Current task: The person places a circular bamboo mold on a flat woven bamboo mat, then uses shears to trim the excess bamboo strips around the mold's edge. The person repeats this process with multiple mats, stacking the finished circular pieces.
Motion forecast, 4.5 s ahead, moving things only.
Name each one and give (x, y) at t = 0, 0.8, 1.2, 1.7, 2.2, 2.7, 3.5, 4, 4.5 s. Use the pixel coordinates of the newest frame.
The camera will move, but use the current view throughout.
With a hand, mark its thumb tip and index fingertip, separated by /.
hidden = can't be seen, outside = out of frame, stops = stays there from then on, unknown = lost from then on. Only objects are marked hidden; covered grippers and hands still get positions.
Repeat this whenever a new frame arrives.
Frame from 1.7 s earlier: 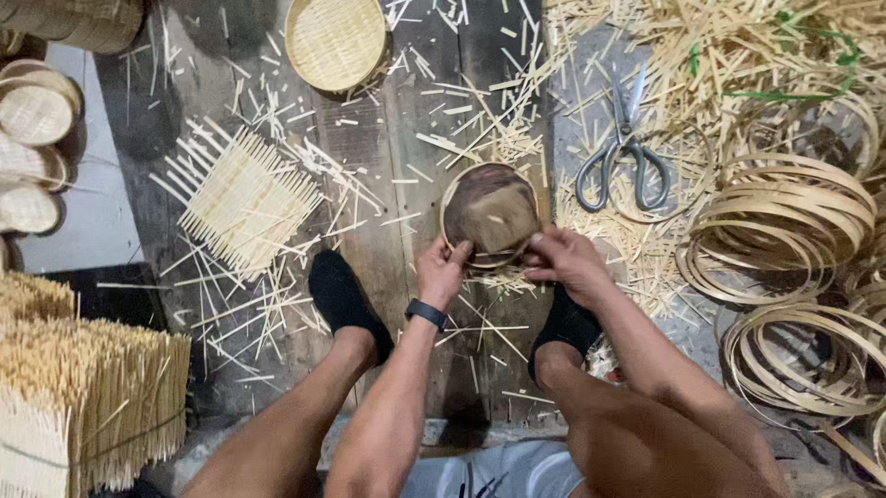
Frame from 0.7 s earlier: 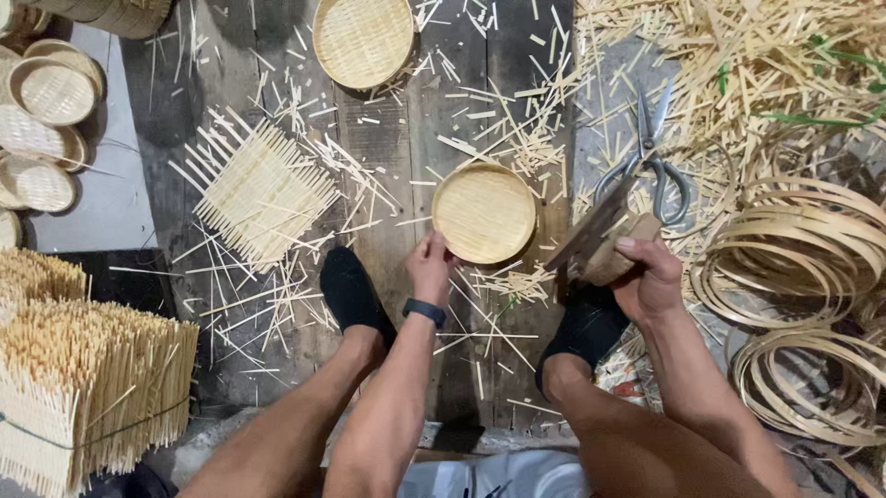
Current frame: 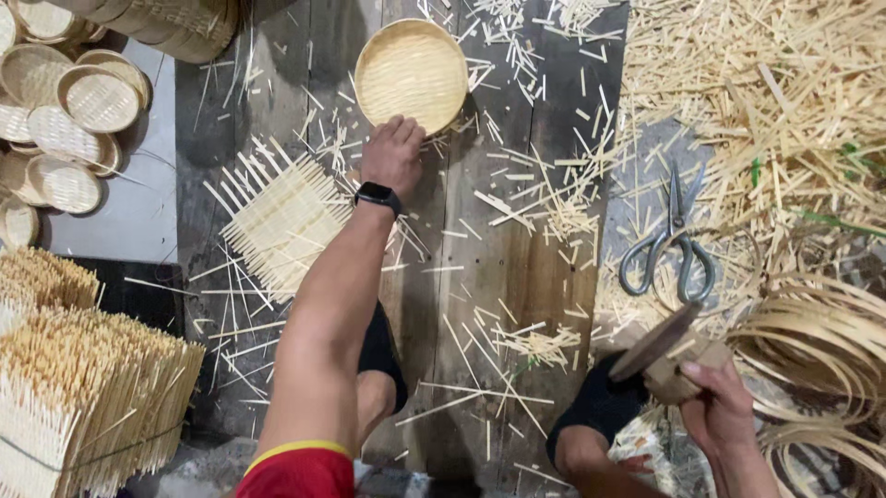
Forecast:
round wooden mold with block handle: (667, 353) (585, 330) (537, 290) (542, 287) (542, 287) (542, 287) (542, 287) (542, 287) hidden
woven bamboo mat: (284, 224) (284, 224) (284, 224) (284, 224) (284, 224) (284, 224) (326, 225) (50, 190) (558, 294)
left hand: (411, 151)/(421, 130) (523, 258)/(513, 260) (491, 255)/(491, 250) (410, 137)/(384, 127) (414, 126)/(392, 110) (336, 271)/(300, 229) (282, 266)/(282, 271) (58, 234)/(44, 250) (468, 274)/(459, 268)
right hand: (693, 367)/(685, 330) (633, 344)/(597, 301) (570, 299)/(570, 304) (487, 117)/(495, 95) (471, 80)/(473, 62) (683, 310)/(697, 288) (705, 398)/(700, 387) (658, 377)/(655, 364) (618, 309)/(617, 283)

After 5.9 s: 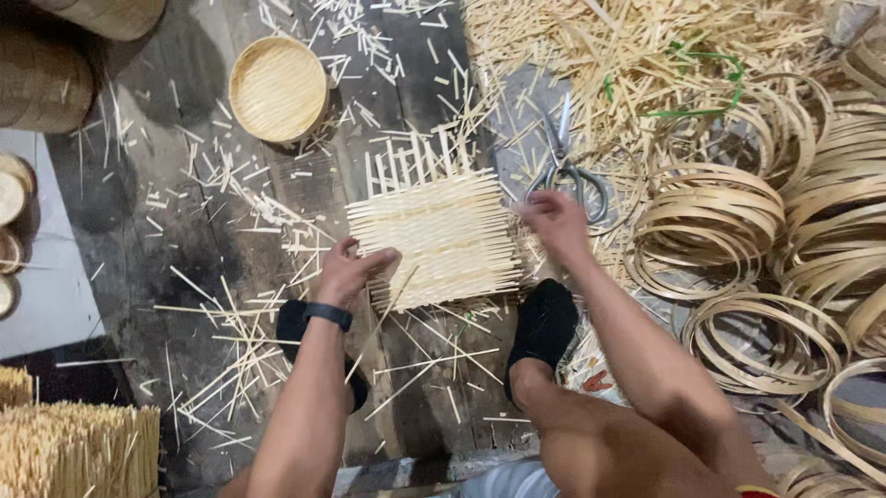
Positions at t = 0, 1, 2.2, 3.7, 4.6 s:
woven bamboo mat: (433, 238) (409, 260) stops
thin bamboo hoop: hidden hidden (449, 380) (416, 236) (436, 240)
left hand: (389, 254)/(357, 240) (341, 208)/(373, 210) (352, 228)/(380, 305) (347, 230)/(342, 227) (390, 252)/(380, 243)
right hand: (520, 214)/(530, 205) (514, 162)/(503, 163) (386, 316)/(378, 307) (472, 217)/(478, 205) (481, 219)/(486, 211)

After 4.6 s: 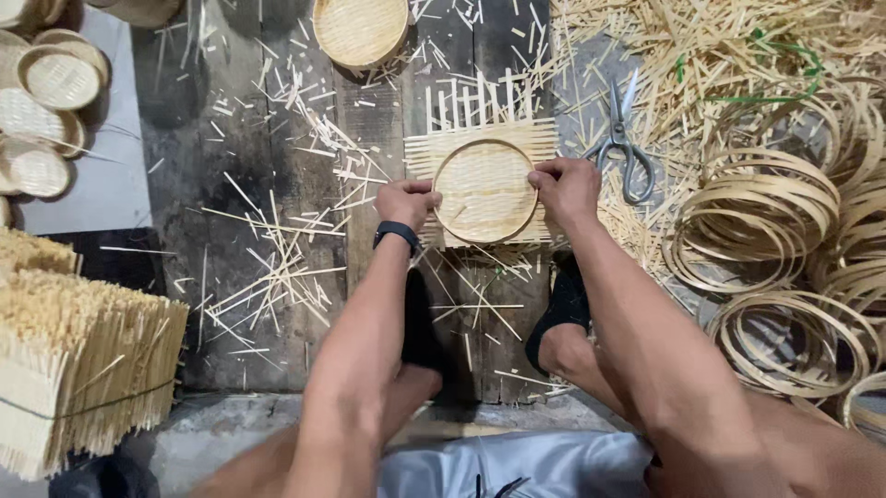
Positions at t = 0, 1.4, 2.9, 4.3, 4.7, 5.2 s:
woven bamboo mat: (485, 187) (501, 163) (492, 201) (491, 205) (505, 196) (488, 184)
thin bamboo hoop: (485, 191) (502, 186) (494, 209) hidden hidden hidden
metal shears: (619, 142) (619, 142) (619, 142) (606, 161) (613, 187) (565, 239)
left hand: (437, 197)/(429, 187) (480, 154)/(483, 147) (477, 158)/(474, 169) (489, 266)/(494, 259) (511, 238)/(513, 166) (502, 224)/(481, 164)
right hand: (534, 175)/(540, 169) (472, 250)/(471, 190) (494, 159)/(494, 163) (592, 197)/(625, 188) (608, 210)/(616, 206) (545, 233)/(552, 236)

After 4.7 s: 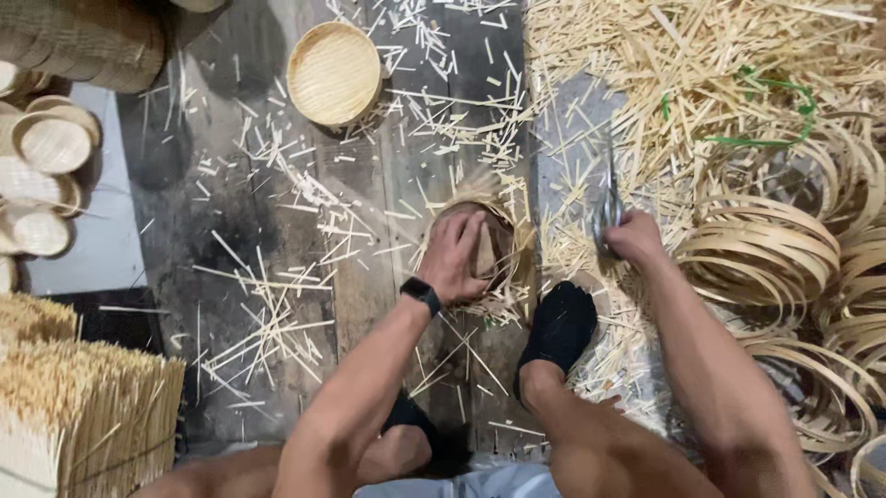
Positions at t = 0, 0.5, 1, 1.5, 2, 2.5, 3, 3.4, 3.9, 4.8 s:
round wooden mold with block handle: (478, 242) (465, 235) (452, 223) (469, 230) (475, 235) (477, 237) (469, 242) (475, 245) (461, 249) (467, 245)
woven bamboo mat: (479, 238) (464, 224) (451, 216) (465, 219) (473, 226) (475, 234) (468, 240) (470, 243) (462, 245) (463, 244)
metal shears: (609, 208) (544, 277) (576, 281) (557, 239) (548, 229) (539, 219) (547, 219) (540, 218) (552, 217) (547, 232)
left hand: (489, 280)/(483, 209) (482, 263)/(453, 206) (482, 235)/(421, 200) (493, 253)/(451, 204) (491, 276)/(481, 207) (492, 270)/(462, 208) (465, 276)/(473, 219) (479, 284)/(486, 233) (494, 265)/(443, 217) (467, 277)/(467, 220)
right hand: (601, 237)/(611, 230) (518, 280)/(530, 279) (565, 291)/(593, 269) (567, 257)/(593, 237) (567, 247)/(596, 227) (573, 230)/(588, 217) (572, 231)/(587, 218) (557, 236)/(579, 217) (576, 234)/(594, 222) (565, 237)/(580, 225)

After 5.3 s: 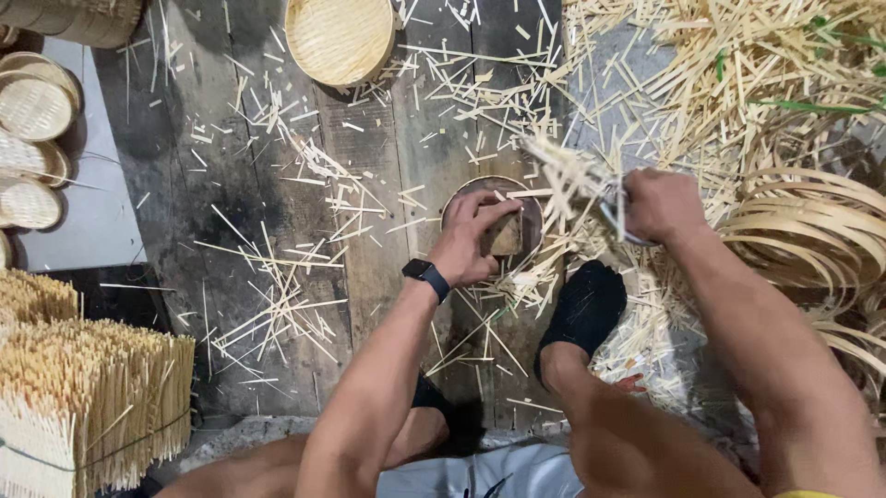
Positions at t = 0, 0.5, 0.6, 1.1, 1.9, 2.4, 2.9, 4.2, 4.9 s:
round wooden mold with block handle: (500, 227) (504, 233) (504, 230) (508, 245) (507, 231) (502, 214) (535, 235) (609, 234) (528, 234)
woven bamboo mat: (493, 224) (498, 228) (503, 226) (512, 240) (510, 233) (505, 216) (519, 222) (468, 173) (487, 159)
metal shears: (605, 201) (602, 185) (633, 143) (668, 146) stops
left hand: (483, 262)/(514, 204) (490, 261)/(523, 210) (500, 236)/(500, 181) (510, 198)/(504, 190) (466, 226)/(458, 227) (485, 255)/(487, 254) (501, 252)/(488, 221) (447, 247)/(463, 219) (466, 230)/(478, 213)
right hand: (609, 206)/(637, 205) (609, 199)/(617, 188) (633, 184)/(652, 168) (549, 222)/(551, 224) (558, 239)/(564, 242) (542, 242)/(546, 247) (536, 243)/(546, 223) (630, 246)/(601, 225) (562, 172)/(560, 147)

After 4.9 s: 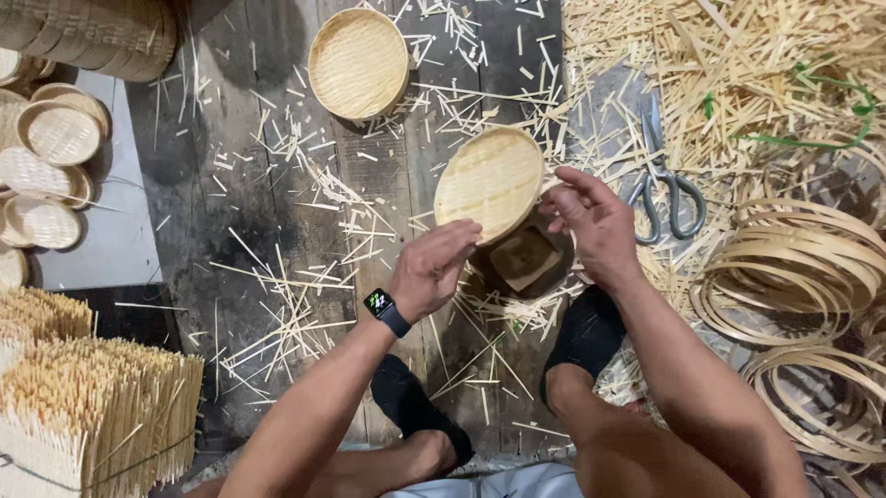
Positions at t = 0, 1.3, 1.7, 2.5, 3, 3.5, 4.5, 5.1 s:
woven bamboo mat: (489, 185) (365, 43) (520, 217) (520, 242) (521, 244) stops
left hand: (468, 251)/(480, 235) (368, 117)/(377, 100) (481, 293)/(502, 260) (469, 244)/(462, 223) (469, 246)/(461, 229) (470, 247)/(463, 234) (504, 317)/(529, 292) (505, 314)/(529, 292)
right hand: (558, 198)/(557, 175) (626, 229)/(622, 226) (584, 220)/(582, 216) (581, 235)/(577, 234) (583, 237)/(580, 218) (589, 236)/(578, 229) (588, 245)/(583, 243) (589, 245)/(584, 240)

